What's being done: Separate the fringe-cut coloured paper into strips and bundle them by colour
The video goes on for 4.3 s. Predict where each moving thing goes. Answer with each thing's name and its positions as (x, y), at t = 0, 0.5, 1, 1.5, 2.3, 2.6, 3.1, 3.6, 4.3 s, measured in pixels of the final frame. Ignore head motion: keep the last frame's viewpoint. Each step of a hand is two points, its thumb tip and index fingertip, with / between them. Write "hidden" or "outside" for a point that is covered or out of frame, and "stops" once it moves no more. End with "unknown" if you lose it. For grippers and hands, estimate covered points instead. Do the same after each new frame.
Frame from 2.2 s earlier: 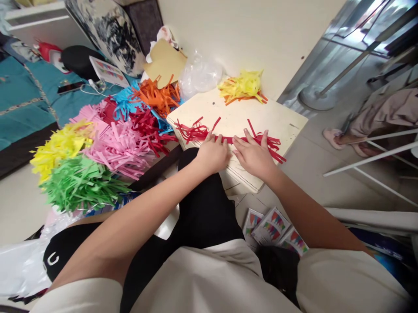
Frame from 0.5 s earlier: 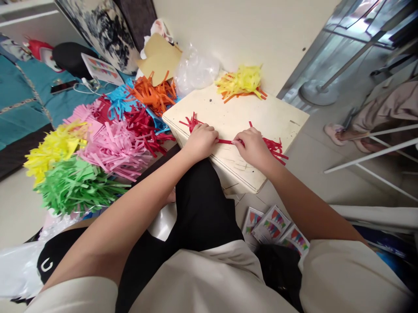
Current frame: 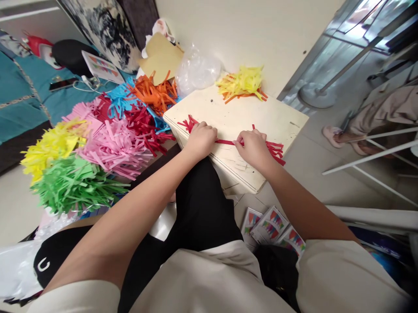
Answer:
left hand: (214, 137)/(214, 140) (212, 136)/(214, 140) (211, 135)/(214, 138) (216, 133)/(218, 139) (231, 157)/(227, 141) (232, 157)/(227, 140) (229, 155)/(224, 139) (211, 144)/(213, 147) (223, 140)/(224, 144)
right hand: (236, 140)/(237, 146) (237, 139)/(235, 145) (236, 138)/(237, 145) (238, 139)/(237, 144) (231, 143)/(224, 139) (238, 152)/(233, 142) (240, 151)/(236, 142) (239, 146)/(233, 143) (237, 143)/(229, 144)

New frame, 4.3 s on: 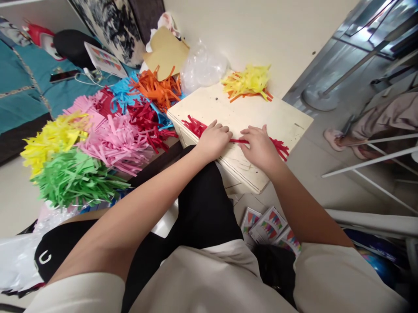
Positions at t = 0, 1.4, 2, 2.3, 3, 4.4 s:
left hand: (227, 139)/(228, 143) (221, 139)/(221, 142) (221, 139)/(221, 142) (220, 139)/(221, 143) (221, 140)/(227, 143) (216, 149)/(223, 145)
right hand: (241, 143)/(233, 143) (237, 137)/(238, 143) (237, 135)/(240, 139) (236, 135)/(240, 139) (237, 136)/(239, 141) (239, 151)/(236, 138)

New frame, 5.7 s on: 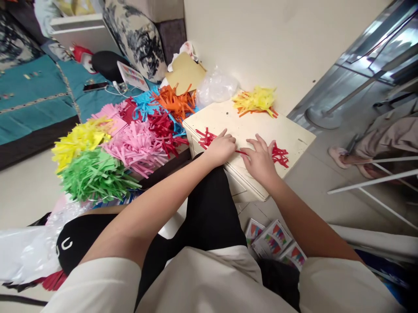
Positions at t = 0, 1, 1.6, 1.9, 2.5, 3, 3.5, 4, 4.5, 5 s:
red fringed paper tassel: (239, 151) (233, 168) (131, 165) (129, 174) (142, 173) (151, 172) (139, 181) (141, 181) (138, 176) (137, 167)
left hand: (232, 148)/(231, 152) (229, 171)/(229, 177) (104, 154)/(118, 147) (114, 153)/(123, 150) (134, 148)/(136, 147) (142, 151)/(139, 149) (128, 159)/(136, 153) (125, 161)/(138, 155) (121, 154)/(137, 155) (133, 158)/(132, 152)

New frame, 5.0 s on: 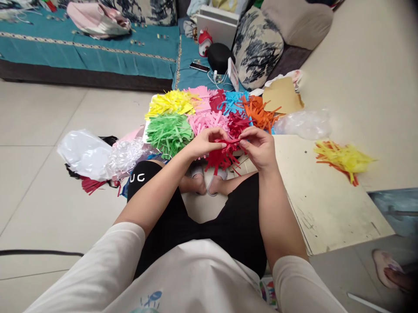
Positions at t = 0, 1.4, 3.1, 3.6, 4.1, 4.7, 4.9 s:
red fringed paper tassel: (223, 156) (223, 164) (221, 167) (219, 167) (217, 170) (215, 167) (218, 166)
left hand: (231, 149)/(225, 141) (240, 149)/(233, 148) (234, 155)/(228, 160) (228, 158)/(228, 164) (230, 156)/(231, 161) (230, 148)/(227, 151) (230, 149)/(231, 152)
right hand: (237, 142)/(240, 138) (230, 143)/(234, 139) (310, 129)/(305, 127) unknown

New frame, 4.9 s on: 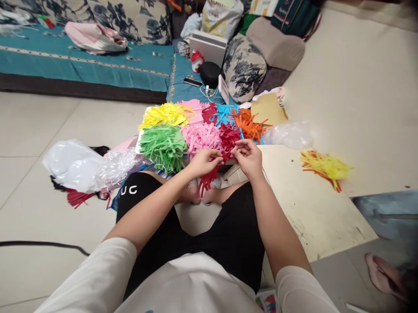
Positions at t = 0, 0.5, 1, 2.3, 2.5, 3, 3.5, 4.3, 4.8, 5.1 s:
red fringed paper tassel: (209, 176) (205, 180) (206, 182) (216, 179) (220, 178) (278, 165) (328, 154) stops
left hand: (221, 159)/(222, 162) (220, 161)/(221, 165) (220, 160)/(222, 162) (222, 160)/(220, 161) (223, 161)/(222, 159) (219, 152)/(218, 144) (226, 170)/(218, 173) (213, 172)/(208, 167) stops
right hand: (227, 150)/(235, 144) (222, 154)/(230, 150) (220, 160)/(223, 152) (227, 154)/(230, 156) (228, 153)/(232, 156) unknown

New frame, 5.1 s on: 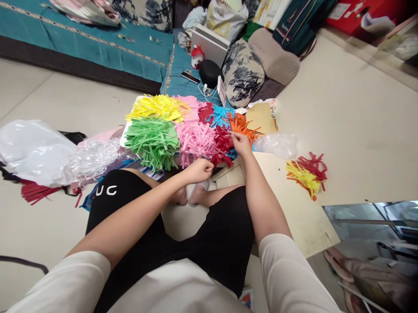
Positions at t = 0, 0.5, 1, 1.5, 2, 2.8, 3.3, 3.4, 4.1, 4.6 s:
red fringe-cut paper sheet: (223, 143) (223, 143) (223, 143) (223, 143) (227, 136) (242, 126) (204, 133) (199, 134) (201, 162) (204, 156)
left hand: (208, 174)/(203, 169) (207, 175)/(202, 170) (207, 174)/(203, 170) (208, 174)/(203, 170) (208, 173)/(203, 170) (216, 161)/(206, 164) (213, 138)/(214, 131) (210, 135)/(210, 133) (208, 144)/(204, 140) (209, 151)/(210, 141)
right hand: (230, 135)/(226, 134) (228, 148)/(229, 143) (228, 147)/(228, 147) (229, 142)/(227, 141) (240, 134)/(240, 129) (261, 121)/(258, 118) (216, 145)/(212, 133) (206, 150)/(200, 141) (215, 149)/(215, 137) (218, 144)/(219, 137)

